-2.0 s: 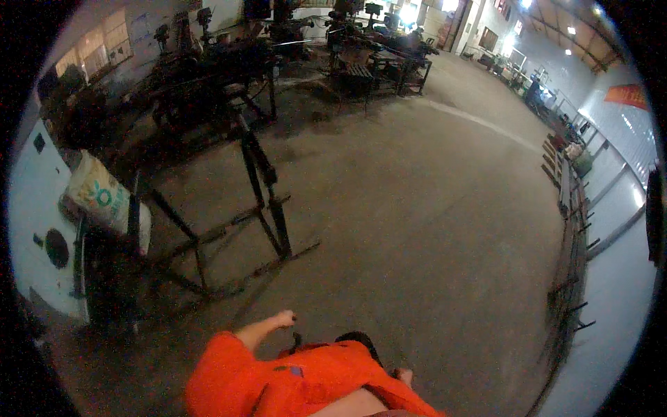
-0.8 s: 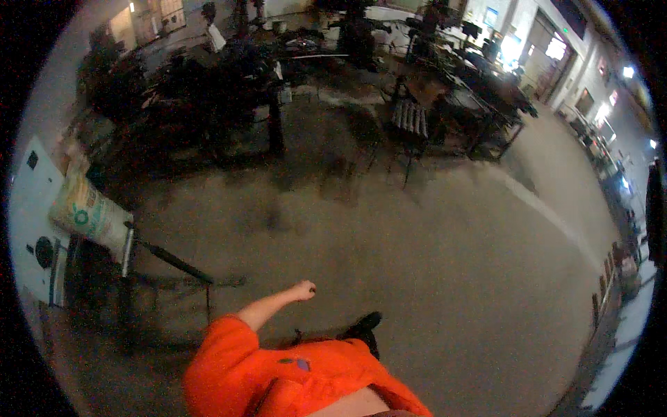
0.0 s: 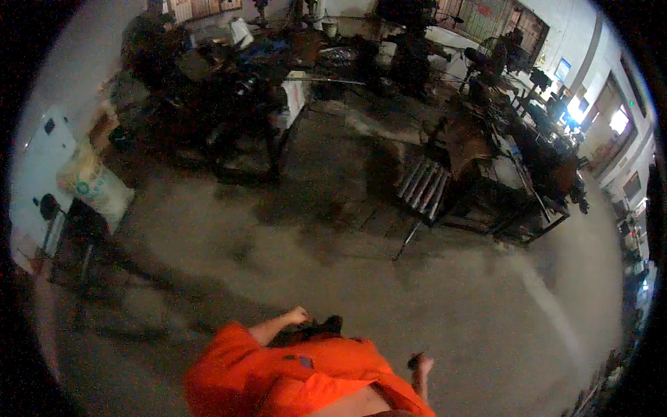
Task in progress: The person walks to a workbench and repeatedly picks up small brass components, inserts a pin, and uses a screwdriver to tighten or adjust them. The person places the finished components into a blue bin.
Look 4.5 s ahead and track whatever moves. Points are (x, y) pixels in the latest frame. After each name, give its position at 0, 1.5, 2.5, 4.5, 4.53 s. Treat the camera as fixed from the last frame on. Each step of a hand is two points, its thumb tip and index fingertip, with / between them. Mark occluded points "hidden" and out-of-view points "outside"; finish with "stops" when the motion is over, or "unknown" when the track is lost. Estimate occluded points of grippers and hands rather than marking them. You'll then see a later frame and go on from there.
brass fitting: (414, 363) hidden hidden (572, 317) (572, 315)
left hand: (312, 325)/(311, 325) (416, 274)/(416, 274) (453, 240)/(451, 243) (609, 227)/(610, 224) (608, 225)/(608, 222)
right hand: (421, 361)/(421, 364) (471, 332)/(470, 336) (473, 341)/(473, 345) (572, 314)/(571, 315) (573, 312)/(571, 313)

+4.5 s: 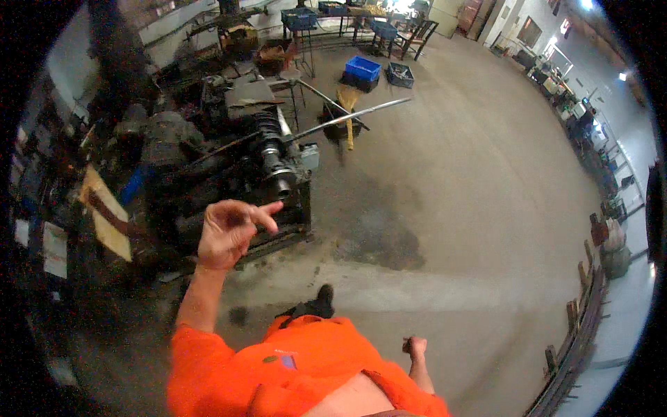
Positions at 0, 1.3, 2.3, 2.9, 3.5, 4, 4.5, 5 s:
small cardboard box: (271, 52) (271, 52) (271, 52) (264, 56) (277, 69) (369, 46) (429, 48) (446, 48)
brass fitting: (406, 345) (462, 134) (432, 92) (425, 83) (418, 75) (443, 92) (452, 65) (454, 52)
left hand: (256, 237)/(256, 214) (382, 84)/(376, 90) (317, 62)/(311, 60) (270, 63)/(266, 65) (274, 69)/(273, 73) (365, 47)/(364, 49) (423, 49)/(422, 50) (442, 50)/(442, 51)
right hand: (409, 338)/(404, 341) (460, 129)/(459, 132) (429, 93)/(432, 93) (408, 69)/(410, 72) (420, 75)/(420, 77) (441, 91)/(441, 91) (453, 65)/(451, 65) (467, 95)/(468, 96)

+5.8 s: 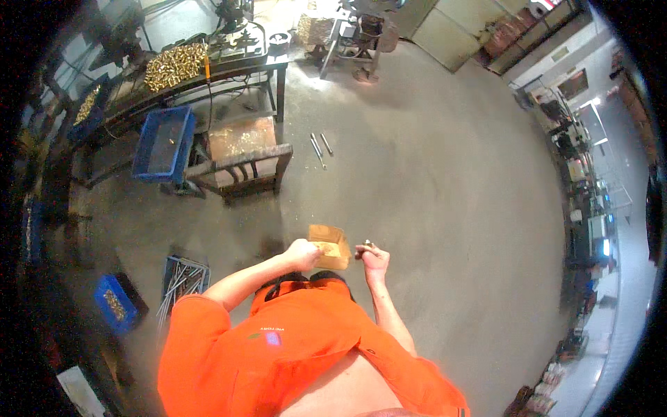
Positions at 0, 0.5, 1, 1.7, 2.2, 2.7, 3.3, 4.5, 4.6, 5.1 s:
small cardboard box: (329, 247) (362, 124) (343, 85) (322, 68) (313, 69) (306, 87) (305, 100) (304, 106) stops
brass fitting: (368, 247) (366, 139) (348, 86) (327, 75) (316, 77) hidden hidden (307, 86) (297, 75) (247, 69)
left hand: (316, 261)/(314, 257) (360, 156)/(356, 153) (311, 94)/(307, 94) (270, 72)/(269, 74) (264, 74)/(263, 78) (242, 90)/(241, 94) (231, 112)/(227, 115) (240, 97)/(244, 96) (244, 89)/(249, 87) (244, 68)/(248, 67)
right hand: (363, 251)/(358, 247) (368, 142)/(363, 142) (349, 88)/(349, 91) (327, 76)/(327, 79) (317, 78)/(316, 80) (305, 96)/(307, 98) (299, 112)/(300, 113) (304, 91)/(302, 84) (295, 80)/(291, 73) (252, 75)/(245, 71)

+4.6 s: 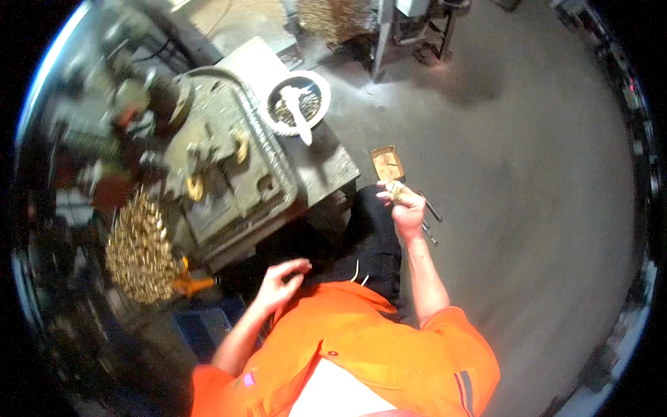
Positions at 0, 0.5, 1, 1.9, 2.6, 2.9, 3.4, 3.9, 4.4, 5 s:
orange air blow gun: (189, 283) (189, 283) (189, 283) (207, 293) (223, 332) (218, 315) (218, 306) stops
brass fitting: (396, 193) (288, 278) (212, 305) (162, 315) (170, 305) (170, 307) (177, 302) (173, 301) (183, 306) (180, 306)
left hand: (300, 276)/(305, 261) (281, 283)/(286, 264) (207, 311)/(214, 300) (159, 321)/(156, 306) (161, 307)/(164, 294) (162, 308)/(167, 299) (168, 302)/(174, 294) (175, 304)/(171, 298) (186, 309)/(176, 300) (183, 308)/(171, 294)
right hand: (394, 206)/(380, 194) (310, 287)/(292, 291) (268, 271)/(249, 265) (228, 303)/(194, 278) (250, 336)/(213, 321) (245, 317)/(226, 306) (245, 311)/(242, 298) (245, 310)/(243, 299) (247, 307)/(248, 297) (247, 309)/(248, 298)

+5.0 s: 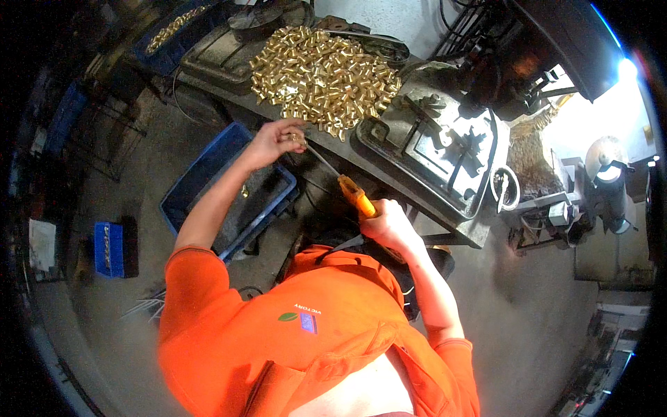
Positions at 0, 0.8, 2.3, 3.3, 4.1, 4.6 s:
orange air blow gun: (355, 195) (358, 198) (372, 158) (411, 179) stops
brass fitting: (296, 139) (299, 140) (337, 158) (432, 258) hidden hidden
thin metal pin: hidden hidden hidden (452, 264) (425, 255) (442, 255)
left hand: (299, 143)/(305, 124) (299, 143)/(306, 129) (337, 162)/(344, 147) (436, 253)/(432, 256) (411, 239)/(403, 243) (410, 241)/(403, 247)
right hand: (364, 222)/(366, 217) (365, 223)/(369, 223) (364, 177)/(385, 155) (439, 275)/(442, 272) (420, 248)/(417, 254) (438, 254)/(434, 253)

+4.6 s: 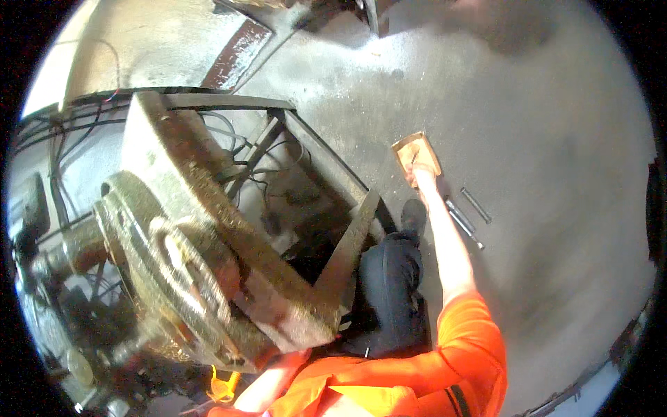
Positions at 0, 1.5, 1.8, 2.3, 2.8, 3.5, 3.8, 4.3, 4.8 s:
brass fitting: hidden (300, 384) (303, 383) (307, 403) (306, 408) (307, 404) (304, 402) (307, 413) (309, 398)
thin metal pin: (414, 158) (295, 377) (293, 366) (297, 393) (295, 400) (294, 400) (293, 396) (301, 404) (302, 403)
left hand: (318, 321)/(326, 324) (294, 385)/(300, 375) (296, 380)/(304, 371) (294, 403)/(297, 394) (288, 406)/(291, 401) (288, 408)/(290, 400) (289, 404)/(292, 398) (294, 406)/(292, 406) (296, 406)/(297, 403)
right hand: (409, 166)/(406, 168) (313, 398)/(308, 391) (316, 399)/(311, 390) (331, 413)/(315, 409) outside/(314, 414) (326, 412)/(314, 411) (324, 408)/(309, 408) outside (327, 403)/(316, 407)

